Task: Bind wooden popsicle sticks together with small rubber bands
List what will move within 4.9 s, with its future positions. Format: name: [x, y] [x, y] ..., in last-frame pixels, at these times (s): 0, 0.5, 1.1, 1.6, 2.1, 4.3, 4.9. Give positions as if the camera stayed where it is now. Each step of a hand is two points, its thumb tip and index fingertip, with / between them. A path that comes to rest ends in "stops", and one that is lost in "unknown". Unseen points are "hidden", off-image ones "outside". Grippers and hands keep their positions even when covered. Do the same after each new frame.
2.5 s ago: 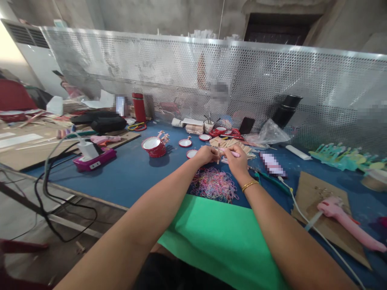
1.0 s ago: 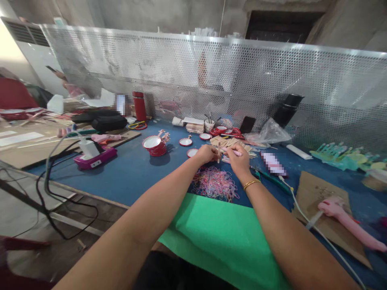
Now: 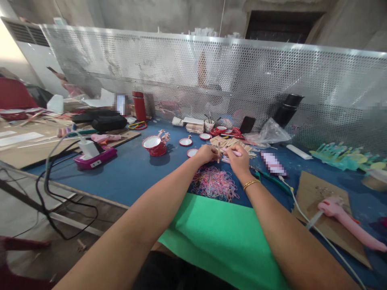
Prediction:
right hand: [228, 149]/[226, 152] [227, 149]/[226, 152] [227, 147]/[226, 148] [232, 144]/[230, 145] [234, 145]/[233, 146] [233, 147]/[231, 149] [231, 148]/[230, 150]

